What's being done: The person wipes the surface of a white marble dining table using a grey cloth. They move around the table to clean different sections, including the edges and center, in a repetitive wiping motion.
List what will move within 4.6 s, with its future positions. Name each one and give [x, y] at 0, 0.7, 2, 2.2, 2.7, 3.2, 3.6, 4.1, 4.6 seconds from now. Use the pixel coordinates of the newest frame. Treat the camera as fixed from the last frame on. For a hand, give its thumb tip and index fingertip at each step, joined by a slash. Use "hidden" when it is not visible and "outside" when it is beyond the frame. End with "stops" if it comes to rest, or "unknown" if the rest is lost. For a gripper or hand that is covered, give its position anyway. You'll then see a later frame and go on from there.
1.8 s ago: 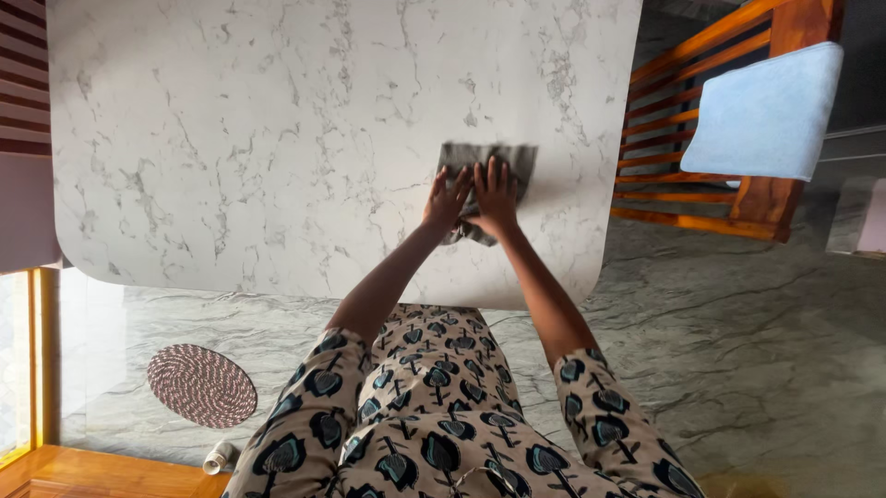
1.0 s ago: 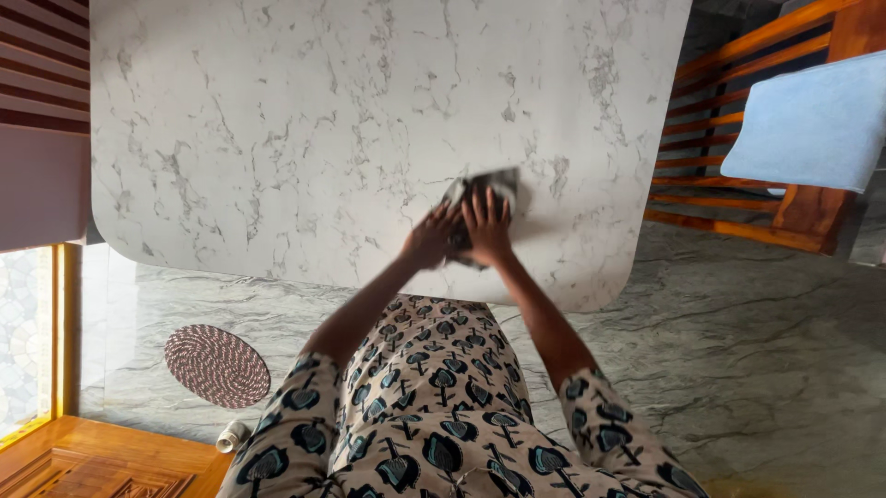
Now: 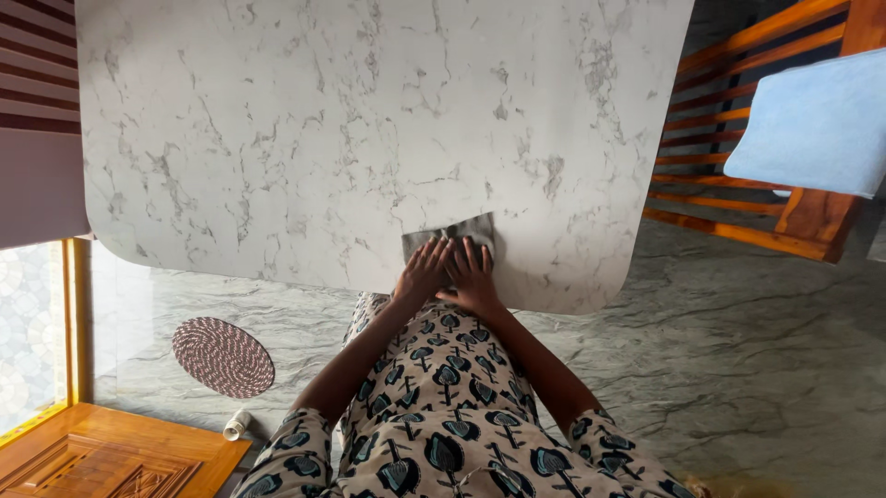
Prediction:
grey cloth: [450, 249] [490, 131] [378, 238] [381, 233] [400, 221] [423, 109] [412, 182] [420, 200] [439, 98]
left hand: [448, 287]/[448, 240] [475, 172]/[491, 100] [361, 276]/[363, 227] [367, 275]/[376, 231] [396, 255]/[397, 205] [425, 142]/[426, 85] [405, 193]/[410, 160] [416, 233]/[416, 185] [439, 115]/[440, 73]
right hand: [435, 297]/[444, 252] [479, 190]/[491, 113] [348, 282]/[368, 228] [354, 278]/[377, 231] [383, 253]/[400, 209] [420, 143]/[424, 82] [401, 219]/[411, 167] [401, 239]/[417, 177] [426, 139]/[435, 65]

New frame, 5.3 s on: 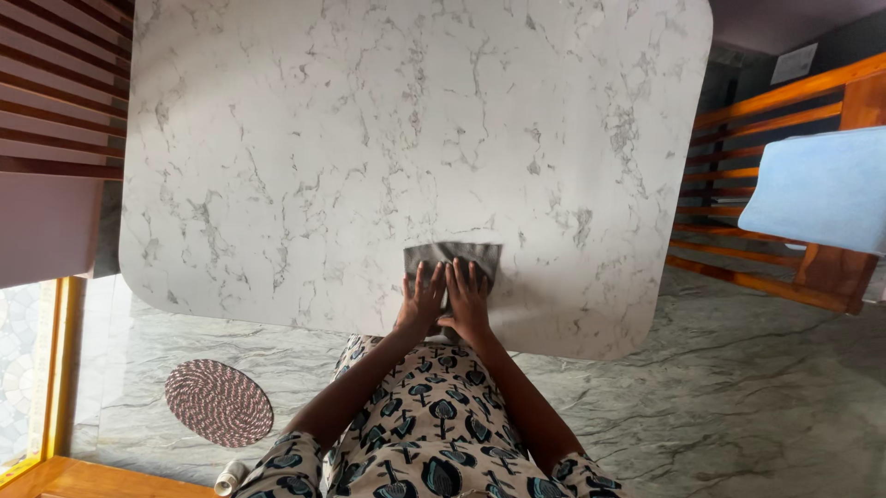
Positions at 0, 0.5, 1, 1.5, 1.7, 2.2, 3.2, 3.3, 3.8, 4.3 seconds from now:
grey cloth: [451, 278] [455, 162] [428, 236] [404, 287] [389, 297] [402, 238] [366, 263] [364, 269] [386, 218] [396, 167]
left hand: [445, 317]/[443, 271] [449, 193]/[453, 144] [412, 261]/[421, 222] [383, 314]/[399, 278] [375, 307]/[390, 282] [394, 252]/[400, 218] [359, 269]/[367, 249] [352, 288]/[361, 263] [380, 227]/[383, 200] [382, 184]/[396, 145]
right hand: [435, 325]/[449, 267] [448, 201]/[453, 132] [410, 280]/[426, 218] [370, 322]/[403, 274] [375, 312]/[391, 281] [377, 276]/[402, 218] [349, 297]/[359, 253] [347, 307]/[364, 263] [375, 266]/[384, 198] [375, 213]/[395, 140]

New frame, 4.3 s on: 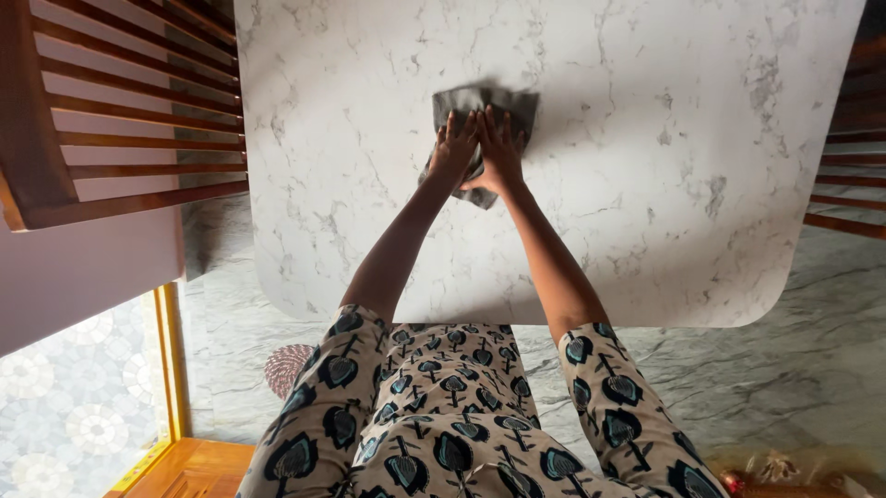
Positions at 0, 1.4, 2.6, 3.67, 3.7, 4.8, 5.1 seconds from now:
grey cloth: [480, 141] [457, 133] [430, 161] [405, 271] [406, 268] [290, 316] [312, 284]
left hand: [464, 160]/[479, 117] [432, 150]/[453, 128] [412, 203]/[422, 146] [388, 282]/[403, 261] [389, 281]/[405, 259] [280, 346]/[269, 320] [289, 305]/[294, 280]
right hand: [462, 191]/[481, 112] [450, 187]/[452, 108] [423, 207]/[427, 157] [419, 291]/[403, 273] [422, 288]/[405, 270] [306, 338]/[284, 319] [319, 311]/[305, 286]

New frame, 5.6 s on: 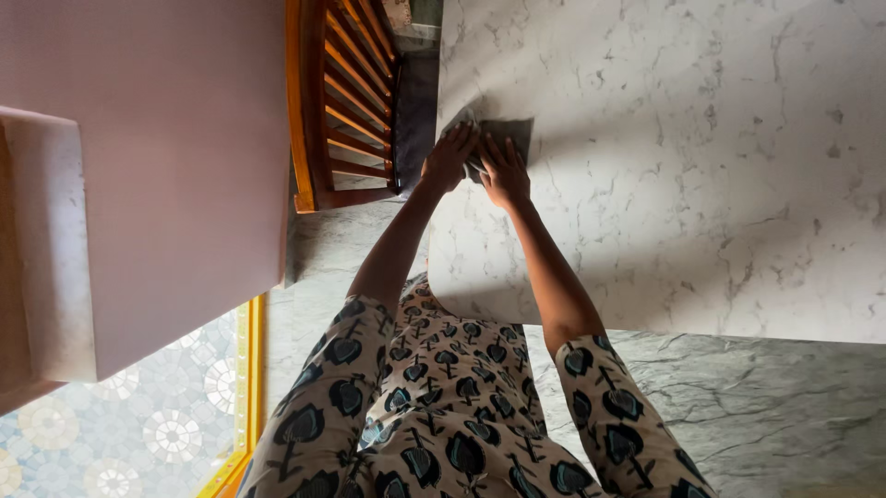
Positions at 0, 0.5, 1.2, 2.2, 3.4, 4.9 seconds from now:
grey cloth: [486, 148] [467, 246] [468, 178] [480, 206] [470, 220] [473, 220]
left hand: [460, 162]/[477, 128] [439, 262]/[454, 237] [476, 190]/[478, 150] [459, 225]/[474, 196] [461, 241]/[465, 207] [458, 238]/[468, 212]
right hand: [479, 170]/[479, 138] [471, 275]/[461, 258] [466, 204]/[469, 172] [486, 235]/[474, 210] [481, 249]/[467, 219] [484, 252]/[474, 224]

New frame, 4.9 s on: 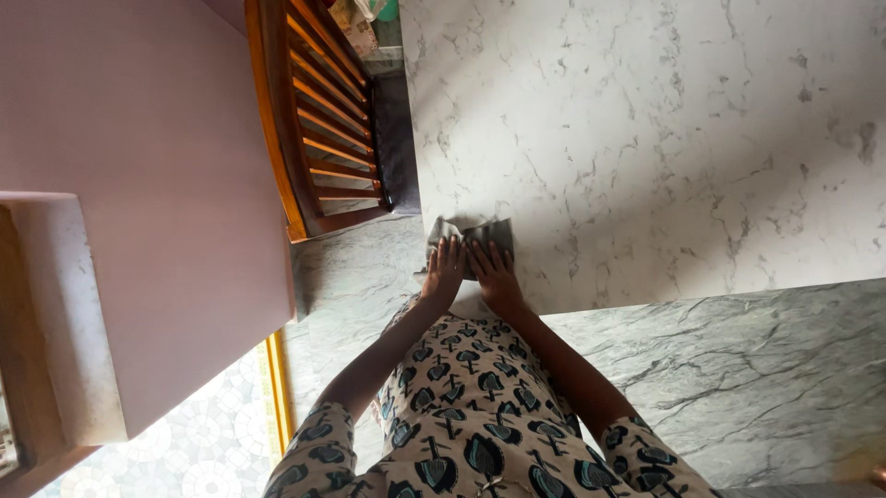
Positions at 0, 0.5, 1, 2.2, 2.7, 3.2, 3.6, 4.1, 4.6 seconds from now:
grey cloth: [468, 248] [462, 161] [460, 140] [573, 312] [553, 325] [440, 331] [498, 332] [615, 333] [503, 332]
left hand: [456, 267]/[462, 241] [451, 179]/[456, 144] [457, 165]/[456, 129] [564, 343]/[572, 312] [546, 337]/[554, 313] [429, 352]/[433, 330] [484, 349]/[494, 331] [604, 340]/[622, 321] [484, 354]/[491, 332]
right hand: [484, 277]/[469, 251] [472, 200]/[461, 152] [476, 175]/[457, 138] [588, 338]/[577, 316] [566, 349]/[556, 325] [456, 358]/[441, 333] [513, 348]/[498, 336] [634, 357]/[626, 330] [503, 357]/[499, 326]

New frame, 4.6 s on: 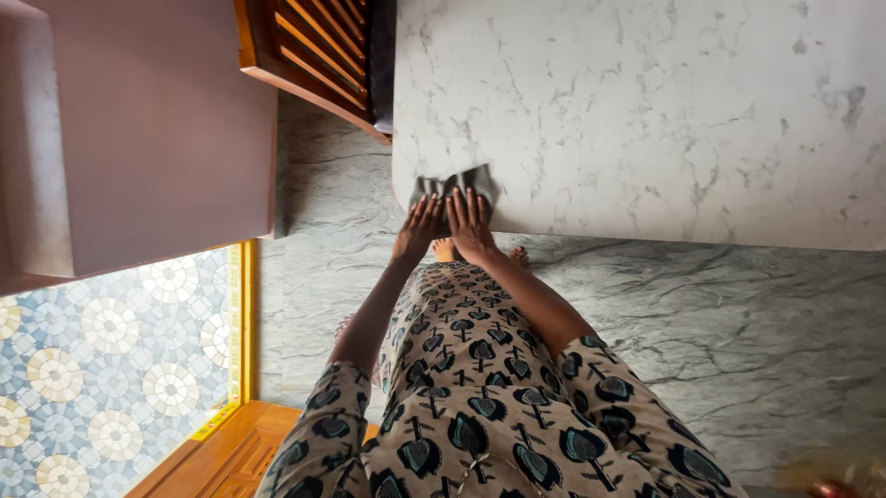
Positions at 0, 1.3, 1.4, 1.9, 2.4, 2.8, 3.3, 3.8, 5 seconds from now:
grey cloth: [453, 199] [513, 194] [499, 195] [413, 215] [398, 207] [539, 215] [529, 213] [402, 208] [543, 156]
left hand: [431, 222]/[440, 195] [504, 217]/[501, 186] [490, 216]/[486, 187] [390, 226]/[379, 200] [413, 227]/[389, 199] [556, 247]/[551, 205] [539, 228]/[531, 192] [404, 237]/[379, 217] [534, 155]/[539, 126]
right hand: [450, 227]/[449, 192] [499, 224]/[504, 193] [486, 226]/[488, 194] [395, 244]/[397, 211] [394, 239]/[389, 208] [525, 232]/[542, 208] [500, 234]/[533, 199] [398, 246]/[385, 216] [523, 170]/[544, 132]

